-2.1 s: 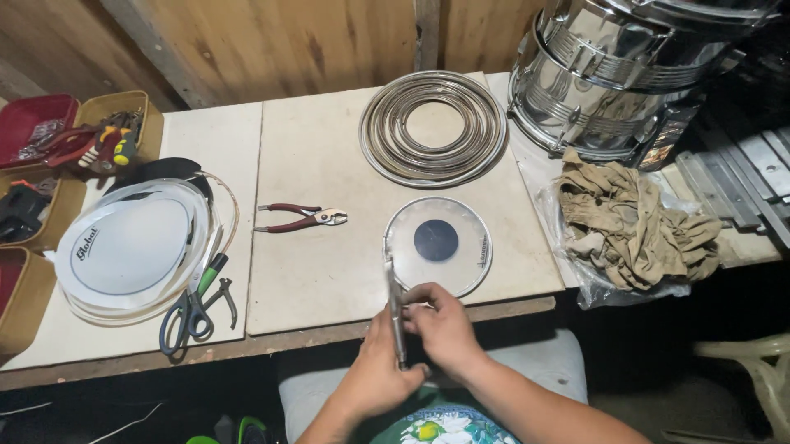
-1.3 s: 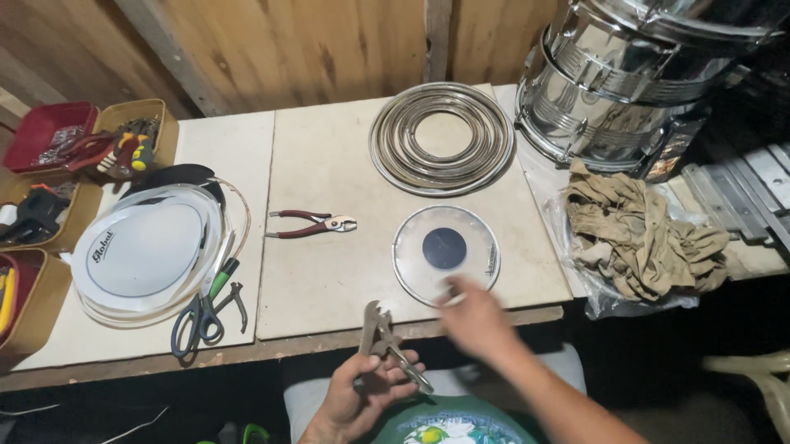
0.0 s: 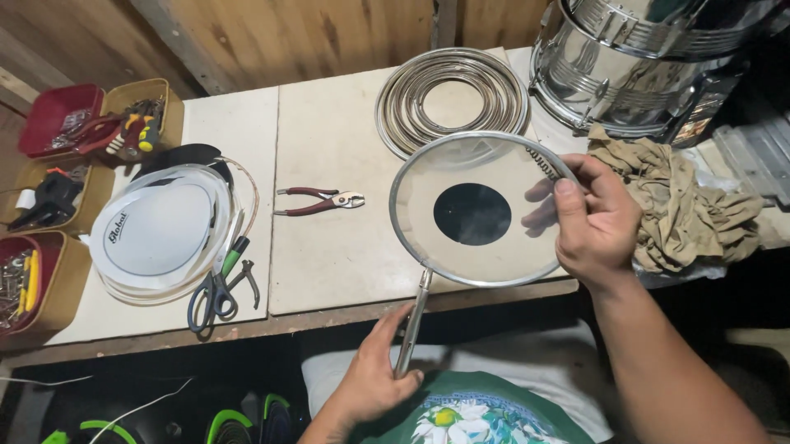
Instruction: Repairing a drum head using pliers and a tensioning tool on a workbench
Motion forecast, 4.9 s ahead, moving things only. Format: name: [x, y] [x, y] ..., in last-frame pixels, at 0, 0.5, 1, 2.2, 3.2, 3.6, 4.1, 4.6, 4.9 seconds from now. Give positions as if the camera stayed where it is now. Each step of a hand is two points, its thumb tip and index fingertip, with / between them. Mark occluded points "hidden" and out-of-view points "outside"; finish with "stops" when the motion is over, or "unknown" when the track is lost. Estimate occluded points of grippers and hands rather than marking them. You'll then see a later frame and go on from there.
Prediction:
clear drum head with black center dot: [479, 211] [477, 222] [473, 236] [441, 238] [500, 220] [496, 233] [497, 244] stops
silver locking pliers: [413, 323] [412, 322] [413, 318] [397, 316] [357, 284] [358, 277] [358, 279] stops
left hand: [417, 374]/[413, 302] [411, 372]/[409, 302] [415, 359]/[408, 302] [386, 358]/[389, 341] [360, 308]/[342, 280] [327, 300]/[324, 281] [320, 324]/[307, 308] [310, 315]/[308, 307] [327, 322]/[319, 325]
right hand: [562, 180]/[559, 164] [562, 199]/[559, 178] [551, 231]/[548, 205] [498, 215]/[495, 197] [562, 200]/[560, 190] [553, 211]/[555, 206] [548, 223]/[549, 219] stops

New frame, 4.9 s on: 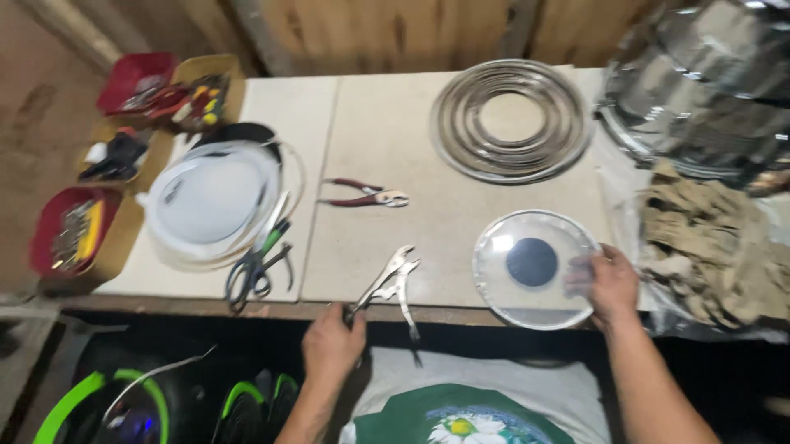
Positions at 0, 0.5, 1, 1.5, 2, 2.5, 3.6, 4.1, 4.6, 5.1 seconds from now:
clear drum head with black center dot: [535, 266] [532, 263] [544, 247] [577, 219] [570, 227] [552, 234] [533, 245] [526, 243] stops
silver locking pliers: [391, 280] [400, 286] [427, 296] [453, 301] [476, 320] [473, 319] [458, 316] stops
left hand: [356, 312]/[348, 313] [395, 315]/[387, 313] [425, 341]/[432, 305] [453, 358]/[470, 312] [462, 369]/[481, 299] [456, 364]/[467, 333] [439, 351]/[439, 346] [437, 355]/[441, 348] stops
right hand: [593, 254]/[598, 247] [571, 270]/[580, 248] [606, 243]/[597, 237] [654, 222]/[639, 218] [659, 229]/[643, 222] [631, 237]/[613, 231] [600, 252]/[590, 239] [589, 253]/[579, 242] [587, 256]/[578, 244] [584, 256]/[574, 245]

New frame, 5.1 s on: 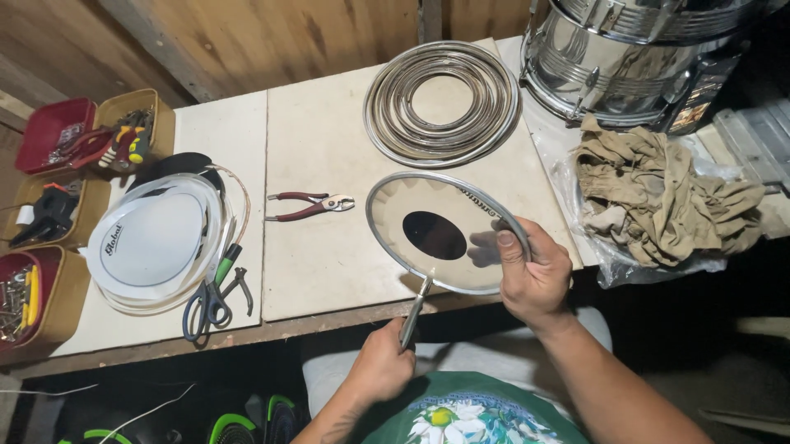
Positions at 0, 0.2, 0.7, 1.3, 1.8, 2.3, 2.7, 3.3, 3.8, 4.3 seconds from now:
left hand: [402, 354]/[407, 345] [401, 358]/[409, 349] [403, 357]/[413, 350] [408, 355]/[419, 349] [415, 360]/[422, 352] [413, 365]/[427, 355] [423, 357]/[426, 352] [421, 357]/[430, 350] [408, 353]/[411, 345] [413, 346]/[411, 343]
right hand: [499, 235]/[493, 225] [500, 236]/[494, 226] [498, 236]/[492, 227] [500, 237]/[494, 228] [500, 240]/[494, 231] [503, 241]/[496, 231] [501, 245]/[495, 234] [500, 248]/[493, 239] [506, 230]/[488, 234] [503, 233]/[481, 238]

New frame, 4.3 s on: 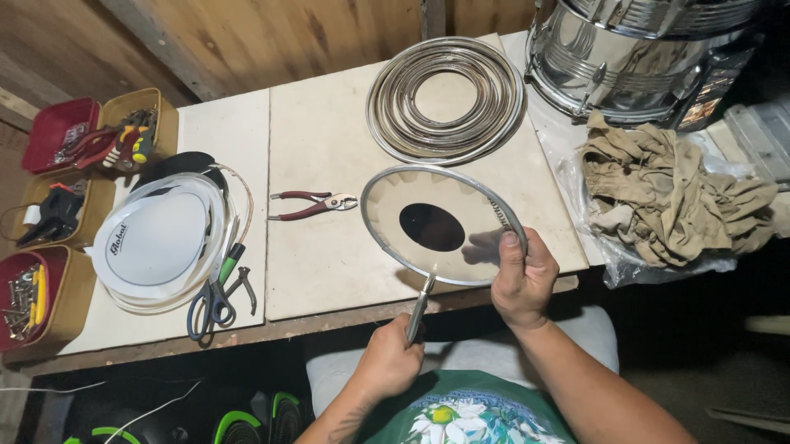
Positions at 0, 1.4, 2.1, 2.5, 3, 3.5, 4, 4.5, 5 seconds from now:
left hand: [416, 346]/[415, 343] [404, 341]/[402, 334] [406, 340]/[405, 334] [411, 344]/[410, 337] [413, 346]/[412, 340] [421, 343]/[419, 339] [416, 347]/[427, 339] [405, 340]/[404, 336] [407, 341]/[406, 337]
right hand: [508, 233]/[486, 238] [512, 223]/[492, 225] [513, 232]/[489, 239] [507, 240]/[486, 241] [505, 244]/[481, 246] [507, 251]/[483, 247] [507, 253]/[480, 249] [505, 225]/[487, 241] [491, 234]/[465, 242]

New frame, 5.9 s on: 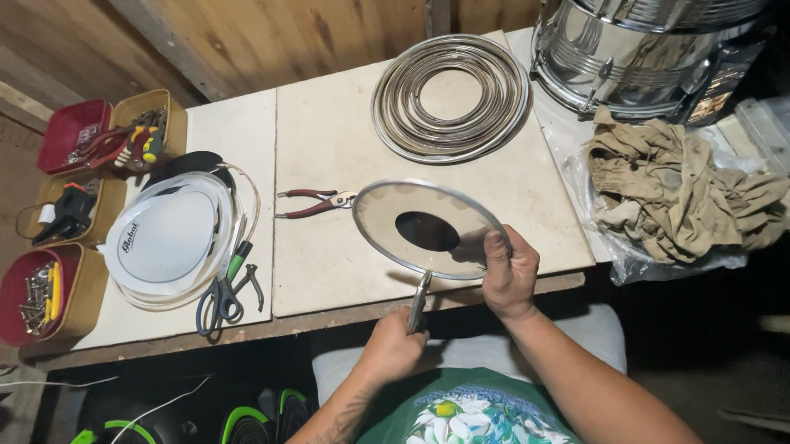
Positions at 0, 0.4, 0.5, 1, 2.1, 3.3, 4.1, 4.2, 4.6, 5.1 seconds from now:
clear drum head with black center dot: [430, 231] [433, 228] [434, 229] [436, 228] [435, 228] [427, 227] [400, 267] [395, 270] [384, 273] [451, 221]
silver locking pliers: [420, 302] [421, 302] [422, 303] [427, 307] [417, 301] [415, 297] [400, 344] [393, 351] [368, 376] [353, 324]
left hand: [420, 336]/[417, 334] [415, 341]/[426, 333] [415, 341]/[425, 334] [421, 343]/[430, 336] [416, 334]/[414, 330] [411, 334]/[417, 329] [409, 383]/[412, 379] [401, 394]/[409, 376] [361, 411]/[394, 391] [355, 380]/[382, 338]
right hand: [494, 231]/[468, 241] [502, 235]/[502, 265] [503, 236]/[501, 266] [507, 237]/[498, 264] [519, 220]/[481, 243] [511, 228]/[498, 258] [433, 244]/[427, 240] [431, 248]/[424, 244] [429, 247]/[417, 244] [506, 208]/[493, 206]

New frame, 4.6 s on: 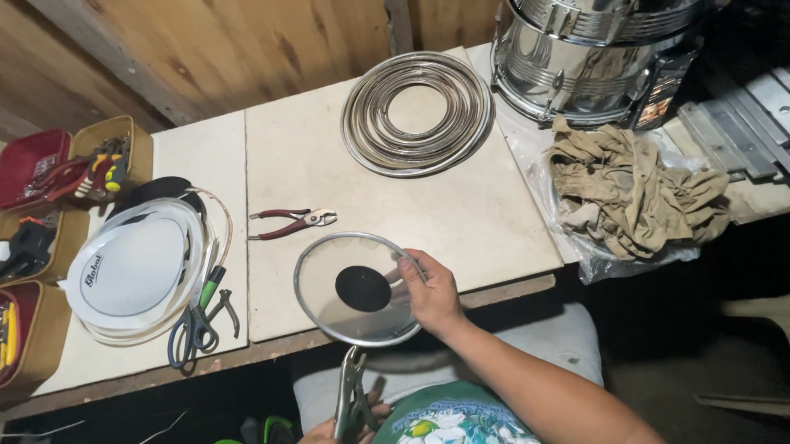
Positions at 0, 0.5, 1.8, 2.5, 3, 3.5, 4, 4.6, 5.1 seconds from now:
clear drum head with black center dot: [362, 289] [425, 233] [421, 221] [413, 237] [409, 242] stops
silver locking pliers: [352, 395] [333, 343] [395, 329] [389, 324] [389, 324] [393, 328] stops
left hand: [346, 432]/[379, 407] [337, 400]/[364, 355] [392, 386]/[400, 320] [393, 364]/[392, 346] [377, 367]/[387, 356] [378, 378]/[390, 365] [381, 377]/[394, 361] [391, 369]/[391, 363] [388, 377]/[399, 364]
right hand: [404, 260]/[393, 258] [477, 217]/[465, 216] [491, 205]/[471, 203] [475, 229]/[462, 222] [469, 235]/[457, 228] stops

